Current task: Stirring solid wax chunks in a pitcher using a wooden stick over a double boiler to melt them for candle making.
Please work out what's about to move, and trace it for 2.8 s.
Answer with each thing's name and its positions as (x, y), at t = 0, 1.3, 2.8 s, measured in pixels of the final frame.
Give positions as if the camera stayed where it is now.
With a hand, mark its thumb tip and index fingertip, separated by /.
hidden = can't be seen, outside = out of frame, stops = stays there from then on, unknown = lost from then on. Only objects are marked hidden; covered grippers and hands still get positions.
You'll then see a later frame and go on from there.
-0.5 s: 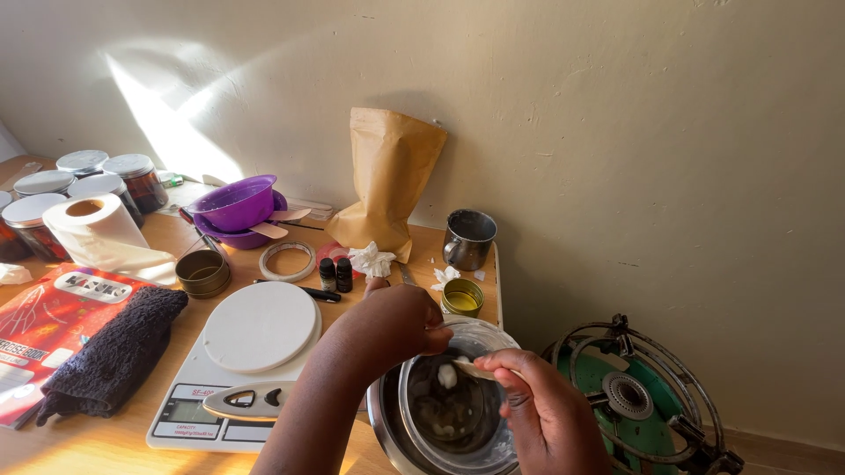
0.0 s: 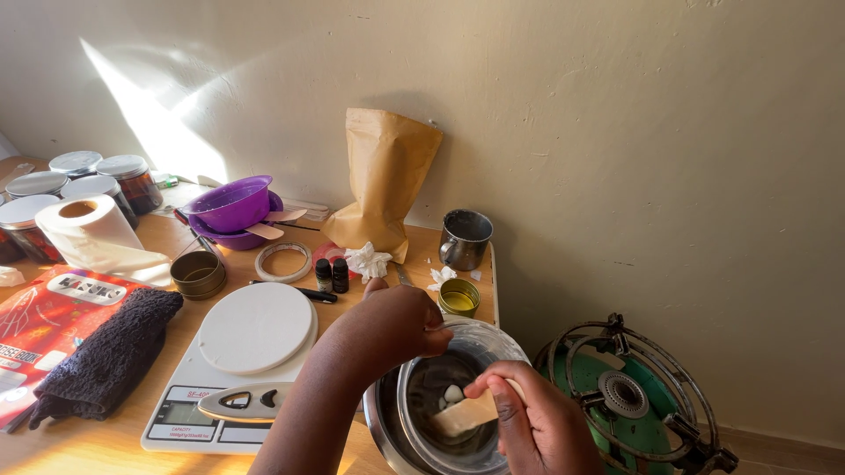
wooden stirring stick: (473, 412) (475, 385) (477, 384)
white wax chunk: (453, 395) (451, 395) (429, 377)
right hand: (498, 381)/(474, 394) (519, 378)/(488, 379) (518, 396)/(492, 379)

